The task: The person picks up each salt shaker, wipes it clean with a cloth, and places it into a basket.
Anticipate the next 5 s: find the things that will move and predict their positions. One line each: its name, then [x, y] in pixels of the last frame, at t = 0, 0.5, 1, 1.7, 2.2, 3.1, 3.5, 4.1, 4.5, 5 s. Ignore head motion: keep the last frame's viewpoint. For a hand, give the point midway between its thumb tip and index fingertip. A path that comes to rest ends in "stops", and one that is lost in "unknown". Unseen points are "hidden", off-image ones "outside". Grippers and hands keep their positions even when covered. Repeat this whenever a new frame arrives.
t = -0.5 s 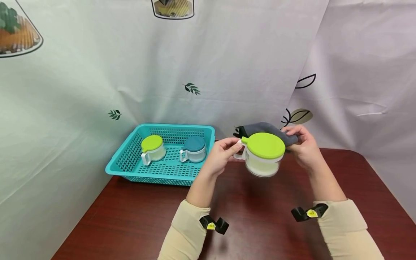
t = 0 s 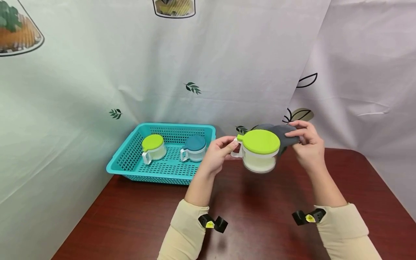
salt shaker with green lid: [261, 150] [256, 146] [253, 147] [260, 151] [272, 158] [253, 147] [251, 140] [252, 136] [251, 136] [248, 142]
dark gray cloth: [277, 133] [281, 137] [278, 148] [278, 137] [264, 135] [280, 147] [278, 149] [267, 152] [257, 157] [258, 167]
left hand: [237, 142] [233, 140] [231, 140] [237, 143] [249, 148] [230, 139] [230, 137] [238, 140] [240, 143] [236, 151]
right hand: [287, 137] [291, 140] [284, 142] [285, 139] [271, 138] [291, 142] [289, 146] [272, 154] [261, 158] [265, 160]

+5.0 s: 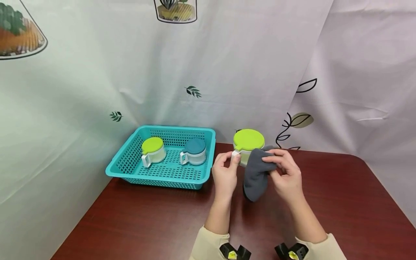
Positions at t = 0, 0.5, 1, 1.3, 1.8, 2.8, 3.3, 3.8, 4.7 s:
salt shaker with green lid: [248, 146] [251, 148] [262, 156] [270, 163] [273, 168] [255, 153] [255, 155] [249, 156] [256, 155]
dark gray cloth: [258, 171] [275, 162] [275, 136] [258, 137] [255, 141] [262, 128] [265, 132] [261, 136] [260, 130]
left hand: [236, 154] [230, 148] [238, 150] [245, 154] [248, 155] [234, 149] [237, 151] [234, 149] [238, 152]
right hand: [265, 164] [283, 147] [278, 137] [272, 137] [269, 140] [277, 143] [280, 149] [283, 155] [272, 143]

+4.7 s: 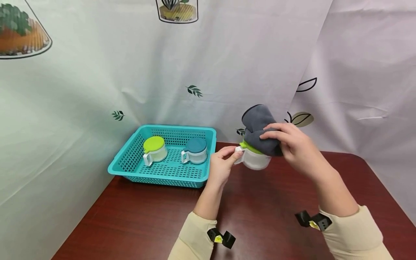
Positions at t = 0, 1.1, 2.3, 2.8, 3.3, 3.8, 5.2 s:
salt shaker with green lid: [256, 154] [259, 152] [248, 138] [220, 119] [199, 109] [185, 110] [173, 135]
dark gray cloth: [261, 129] [260, 126] [291, 133] [300, 136] [302, 140] [305, 143] [307, 144]
left hand: [238, 150] [240, 149] [227, 139] [201, 121] [179, 110] [165, 112] [156, 141]
right hand: [272, 142] [273, 138] [313, 124] [328, 126] [331, 128] [333, 133] [336, 135]

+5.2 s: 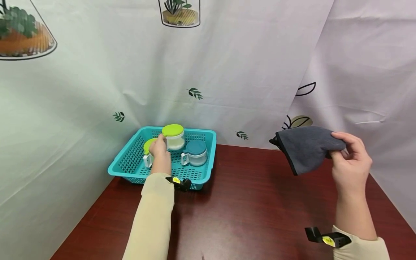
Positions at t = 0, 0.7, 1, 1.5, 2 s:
salt shaker with green lid: [174, 136] [175, 147] stops
left hand: [157, 143] [160, 152] [161, 151] [165, 155] unknown

